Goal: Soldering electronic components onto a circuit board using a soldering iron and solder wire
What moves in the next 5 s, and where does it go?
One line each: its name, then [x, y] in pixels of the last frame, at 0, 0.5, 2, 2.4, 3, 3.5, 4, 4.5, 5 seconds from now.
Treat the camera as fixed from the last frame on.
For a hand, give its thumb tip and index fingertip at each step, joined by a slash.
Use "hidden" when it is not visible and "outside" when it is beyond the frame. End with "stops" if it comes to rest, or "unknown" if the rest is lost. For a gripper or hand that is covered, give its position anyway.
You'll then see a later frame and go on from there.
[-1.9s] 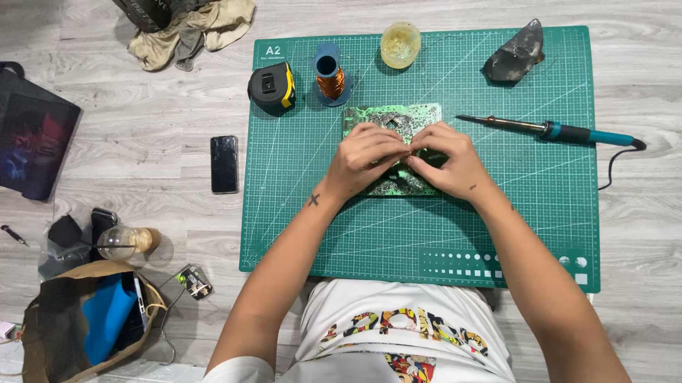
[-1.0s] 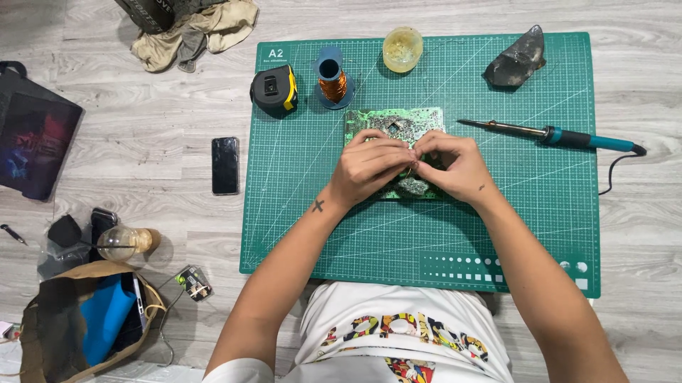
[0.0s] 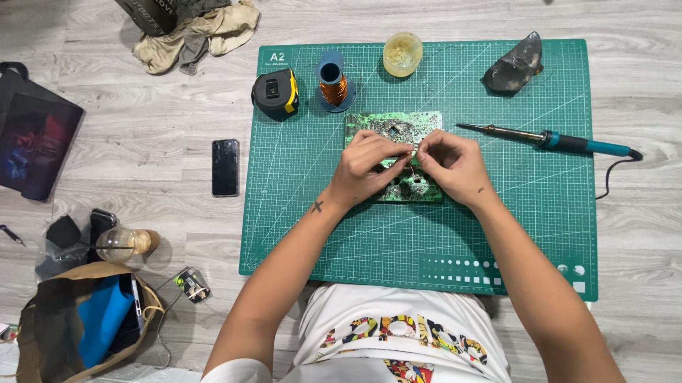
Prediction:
short thin wire piece: [412, 162] [418, 151] [400, 157] [398, 161] [398, 160] [397, 160] [405, 147] [410, 146] [416, 144]
left hand: [407, 156]/[414, 147] [411, 160]/[419, 145] [396, 141]/[400, 142] [389, 138]/[395, 144] [403, 156]/[410, 160] [388, 139]/[395, 143] [388, 137]/[393, 142] [401, 147]/[402, 135] [402, 151]/[403, 142]
right hand: [419, 158]/[419, 159] [421, 153]/[423, 152] [414, 168]/[399, 168] [413, 172]/[401, 177] [408, 169]/[396, 185] [409, 172]/[397, 185] [416, 160]/[411, 154] [410, 158]/[410, 158] [428, 139]/[426, 138]

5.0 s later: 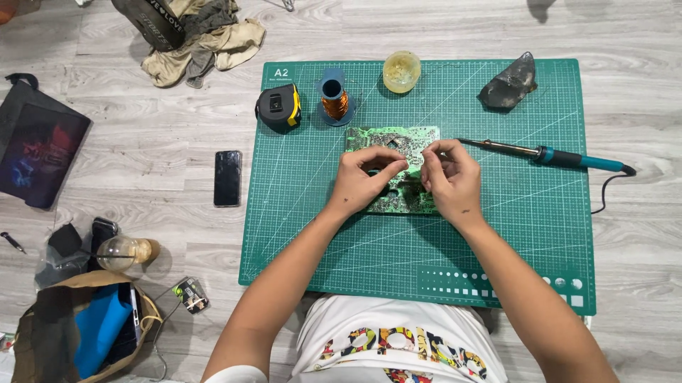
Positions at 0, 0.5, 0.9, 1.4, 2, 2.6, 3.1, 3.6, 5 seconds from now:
short thin wire piece: [416, 157] [411, 163] [407, 167] [413, 169] [418, 166] [416, 165] [417, 165] [423, 167] [422, 186]
left hand: [403, 163]/[403, 155] [407, 167]/[412, 169] [399, 158]/[403, 159] [395, 163]/[405, 173] [399, 165]/[405, 177] [399, 164]/[402, 167] [400, 170]/[397, 177] [409, 166]/[411, 165] [409, 185]/[412, 183]
right hand: [428, 152]/[425, 151] [419, 164]/[421, 155] [416, 168]/[414, 167] [433, 154]/[425, 163] [433, 169]/[422, 159] [433, 161]/[435, 162] [435, 165]/[435, 161] [438, 166]/[439, 159] [441, 192]/[437, 188]

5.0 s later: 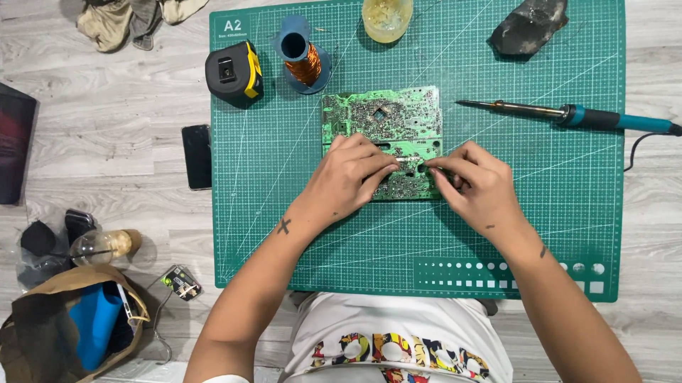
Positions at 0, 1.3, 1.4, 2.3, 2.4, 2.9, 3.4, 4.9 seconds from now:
short thin wire piece: [411, 164] [400, 162] [400, 162] [391, 161] [391, 161] hidden hidden [395, 211]
left hand: [394, 167]/[397, 163] [386, 166]/[387, 161] [383, 167]/[386, 162] [370, 161]/[373, 162] [370, 161]/[373, 162] [373, 172]/[371, 170] [357, 226]/[357, 223] [378, 215]/[385, 215]
right hand: [435, 167]/[430, 163] [421, 180]/[417, 169] [416, 182]/[416, 168] [412, 185]/[415, 165] [412, 187]/[415, 165] [416, 193]/[420, 162] [372, 231]/[371, 226] [410, 213]/[411, 208]

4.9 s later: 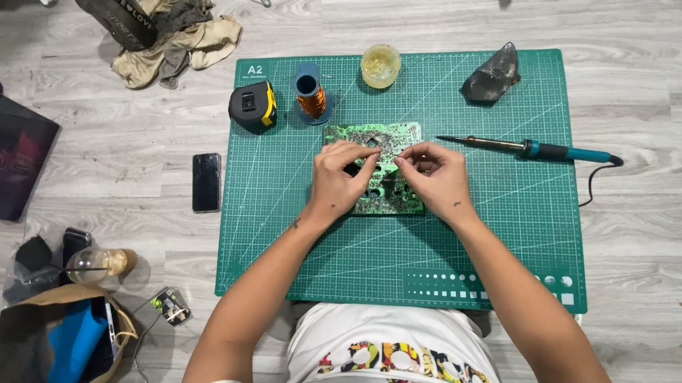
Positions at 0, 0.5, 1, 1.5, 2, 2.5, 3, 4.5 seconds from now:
green circuit board: [373, 169] [373, 169] [373, 169] [373, 169] [374, 172] [375, 172] [371, 172] [397, 203]
left hand: [375, 154]/[380, 151] [377, 151]/[385, 146] [372, 149]/[379, 144] [370, 151]/[379, 147] [344, 140]/[350, 137] [346, 143]/[349, 140] [350, 137]/[353, 135] [369, 233]/[377, 229]
right hand: [400, 163]/[401, 158] [400, 166]/[400, 158] [405, 170]/[402, 150] [397, 169]/[397, 150] [426, 145]/[423, 137] [398, 167]/[397, 156] [400, 174]/[402, 150] [425, 202]/[427, 150]

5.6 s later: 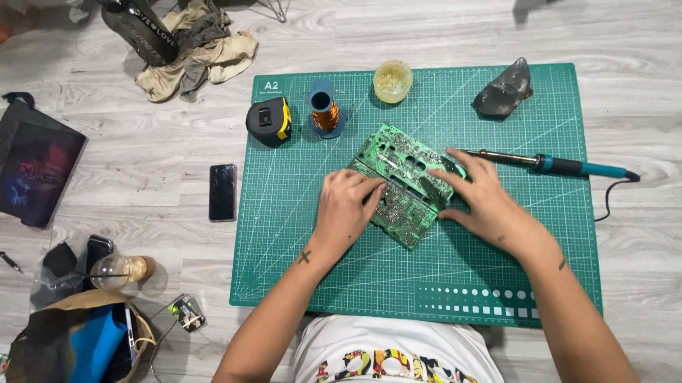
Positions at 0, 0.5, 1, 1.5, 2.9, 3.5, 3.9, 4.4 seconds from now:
left hand: [383, 188]/[385, 183] [379, 183]/[381, 180] [379, 182]/[381, 179] [377, 182]/[380, 181] [370, 178]/[371, 176] stops
right hand: [440, 216]/[430, 169] [395, 246]/[400, 188] [395, 248]/[401, 195] [399, 247]/[403, 198] [403, 244]/[404, 194] [404, 243]/[405, 193] [406, 243]/[407, 188] [404, 243]/[405, 185]

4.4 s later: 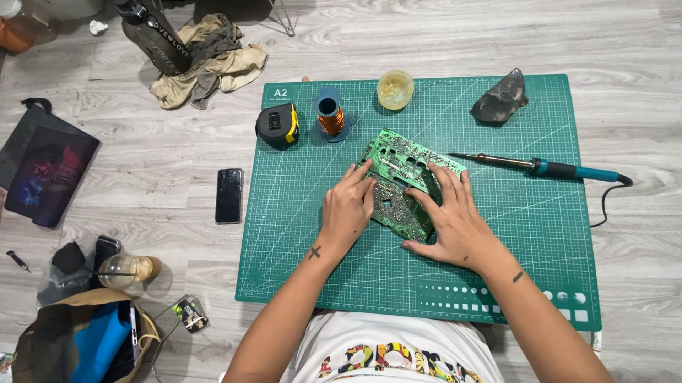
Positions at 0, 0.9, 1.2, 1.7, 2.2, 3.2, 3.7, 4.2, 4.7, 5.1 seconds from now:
green circuit board: [407, 188] [406, 187] [405, 187] [405, 186] [403, 187] [407, 195] [414, 217] stops
teal and black soldering iron: [538, 167] [538, 167] [538, 167] [538, 167] [538, 167] [538, 167] [536, 167] [535, 166] [535, 165] [514, 163]
left hand: [371, 181]/[374, 181] [376, 184]/[376, 183] [384, 183]/[384, 184] [394, 190]/[395, 190] [395, 189]/[395, 187] [382, 202]/[376, 170] [359, 167]/[354, 150] [347, 118]/[350, 123] [368, 125]/[365, 126] [395, 168]/[398, 167]
right hand: [405, 244]/[406, 188] [405, 245]/[408, 179] [413, 215]/[418, 183] [419, 207]/[421, 197] [417, 208]/[422, 198] [501, 165]/[519, 146] [530, 176]/[534, 158] [528, 176]/[532, 157] [528, 175]/[532, 156] [504, 168]/[510, 151]

